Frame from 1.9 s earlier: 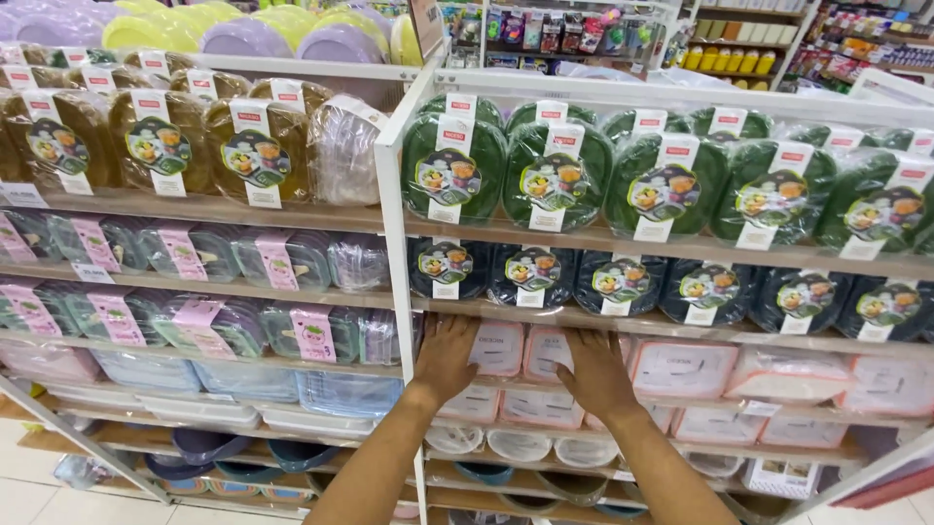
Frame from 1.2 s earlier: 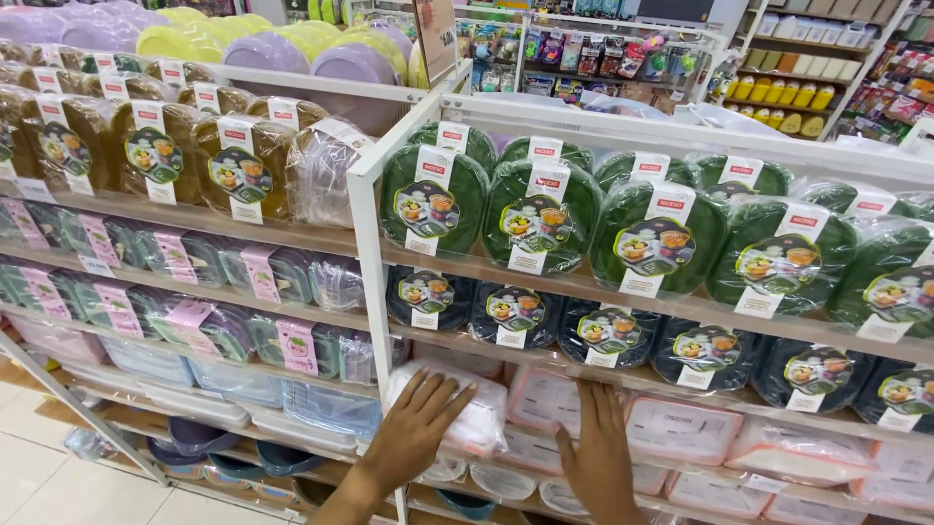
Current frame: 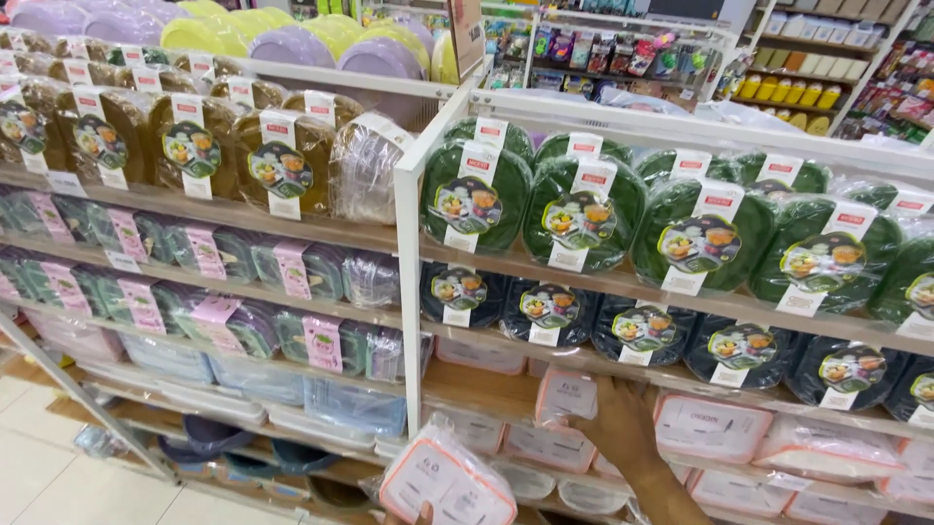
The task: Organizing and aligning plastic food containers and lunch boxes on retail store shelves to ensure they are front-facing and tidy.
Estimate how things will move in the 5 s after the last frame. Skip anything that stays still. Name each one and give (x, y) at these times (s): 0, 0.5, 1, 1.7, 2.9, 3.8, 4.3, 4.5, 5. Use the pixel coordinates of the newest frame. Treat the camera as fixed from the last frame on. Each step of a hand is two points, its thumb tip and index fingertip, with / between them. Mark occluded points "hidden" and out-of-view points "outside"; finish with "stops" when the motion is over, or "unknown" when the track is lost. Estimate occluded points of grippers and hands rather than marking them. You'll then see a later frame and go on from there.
pink-rimmed rectangular food container: hidden hidden (484, 458) (472, 391) (482, 392) stops
pink-rimmed rectangular food container: (587, 401) (592, 394) (592, 407) (592, 407) (580, 413) stops
right hand: (561, 423)/(589, 374) (590, 418)/(585, 400) (513, 467)/(530, 403) (485, 386)/(485, 374) (592, 390)/(591, 369) (583, 397)/(597, 413) (579, 414)/(603, 413) (578, 410)/(598, 410) (585, 396)/(594, 397)

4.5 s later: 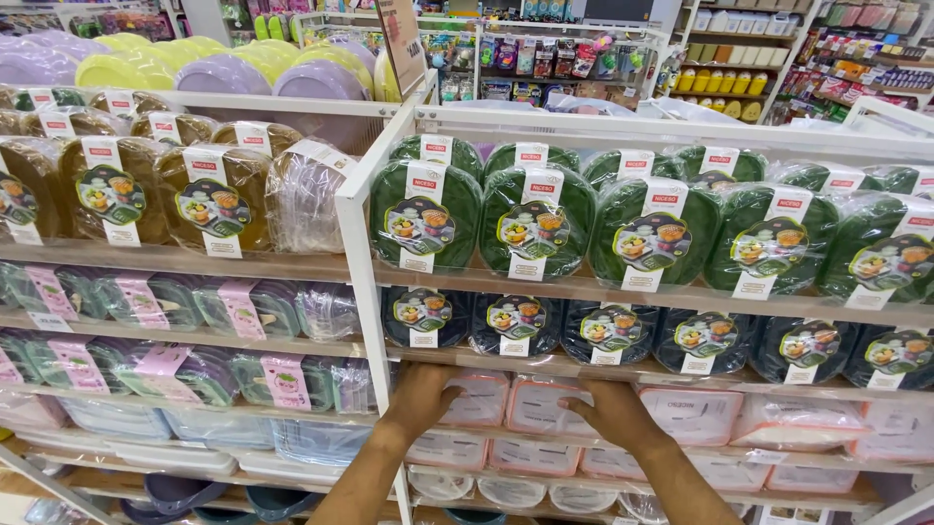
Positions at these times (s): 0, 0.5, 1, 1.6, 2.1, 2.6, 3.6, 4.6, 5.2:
pink-rimmed rectangular food container: (467, 397) (462, 399) (448, 394) stops
pink-rimmed rectangular food container: (689, 416) (689, 416) (677, 414) (674, 413) (727, 464) (717, 445) (683, 416) (734, 427) (734, 427)
pink-rimmed rectangular food container: (797, 420) (797, 420) (797, 420) (797, 420) (797, 420) (797, 420) (797, 420) (881, 485) (881, 476)
left hand: (461, 390)/(471, 370) (469, 387)/(459, 366) (537, 414)/(527, 371) (575, 412)/(575, 375) (756, 502)/(689, 429) (702, 461)/(670, 386) (630, 432)/(639, 387) outside/(795, 461) outside/(809, 458)
right hand: (561, 402)/(579, 399) (565, 387)/(575, 387) (663, 401)/(664, 381) (687, 434)/(671, 400) (747, 484)/(737, 451) (719, 477)/(718, 414) (703, 416)/(699, 388) outside/(909, 438) outside/(914, 439)

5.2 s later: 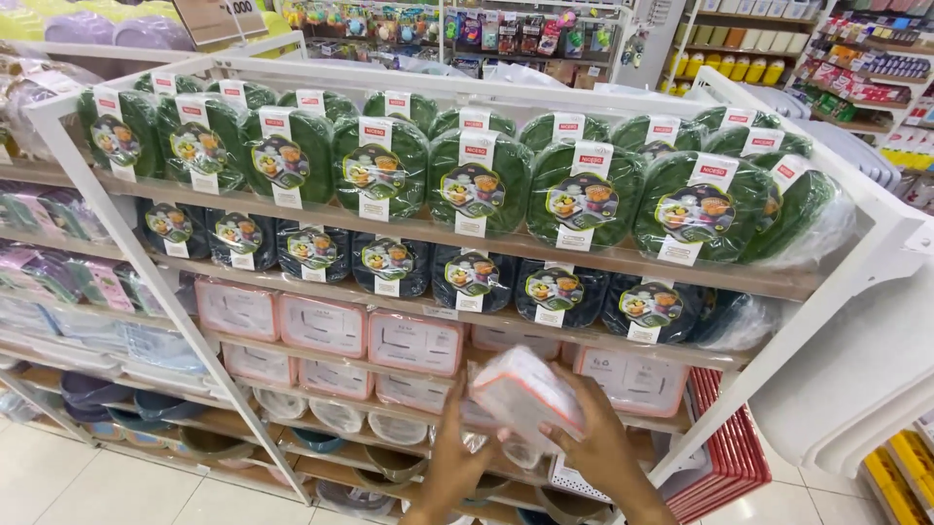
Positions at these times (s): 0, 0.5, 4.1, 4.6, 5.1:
pink-rimmed rectangular food container: (525, 397) (509, 363) hidden hidden hidden
left hand: (512, 433)/(463, 374) (438, 372)/(446, 324) unknown
right hand: (541, 423)/(552, 365) (522, 353)/(521, 350) unknown

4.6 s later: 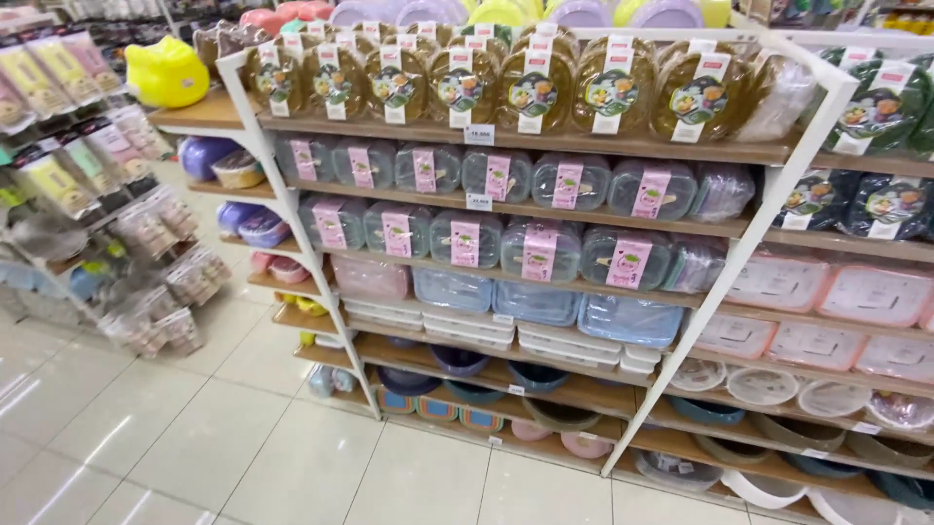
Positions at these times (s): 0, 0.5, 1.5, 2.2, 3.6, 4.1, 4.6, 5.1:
blue-lidded rectangular container set: (629, 319) (629, 319) (633, 311) (631, 298) (627, 294) (609, 291) stops

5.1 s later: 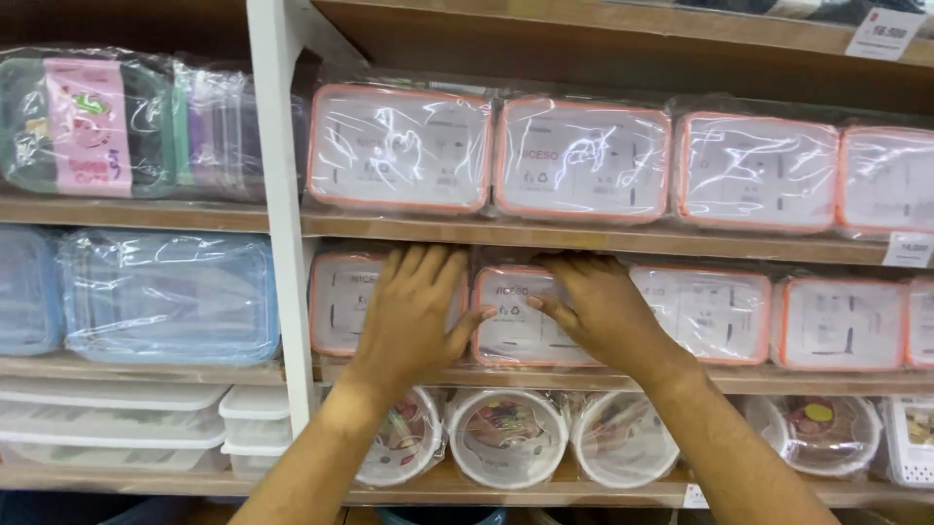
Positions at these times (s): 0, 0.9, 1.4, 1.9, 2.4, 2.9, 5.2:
left hand: (485, 317)/(467, 255) (514, 304)/(513, 258) (554, 307)/(543, 261) (628, 306)/(626, 264) (643, 306)/(641, 262) (657, 305)/(653, 259) outside
right hand: (527, 299)/(531, 262) (662, 270)/(658, 270) (664, 276)/(651, 269) (774, 298)/(782, 269) (890, 290)/(902, 271) outside outside

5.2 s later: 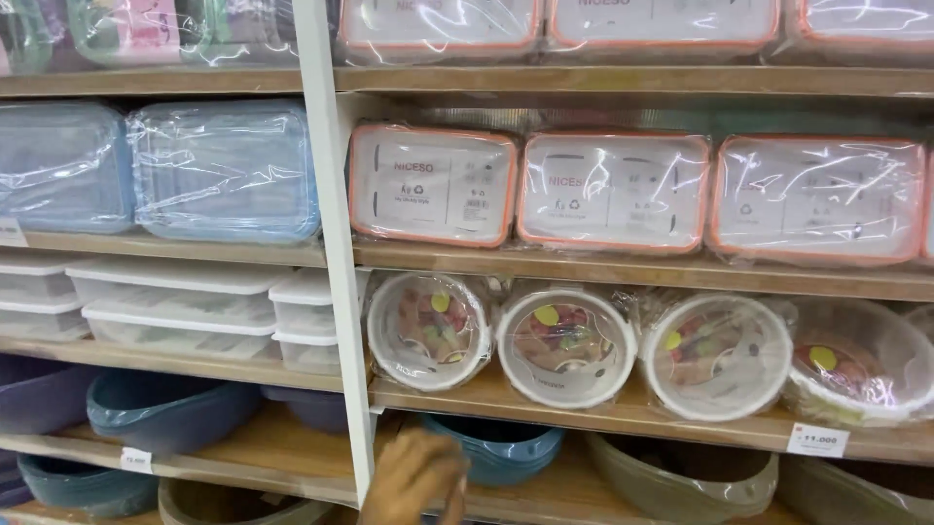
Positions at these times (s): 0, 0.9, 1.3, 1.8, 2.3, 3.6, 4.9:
left hand: (464, 474)/(466, 465) (422, 397)/(428, 385) (480, 413)/(486, 407) (724, 471)/(724, 438) (750, 417)/(742, 343) (876, 417)/(925, 343) (927, 418)/outside
right hand: outside/(669, 492) (742, 328)/(789, 300) (893, 331)/(909, 336) outside outside outside outside

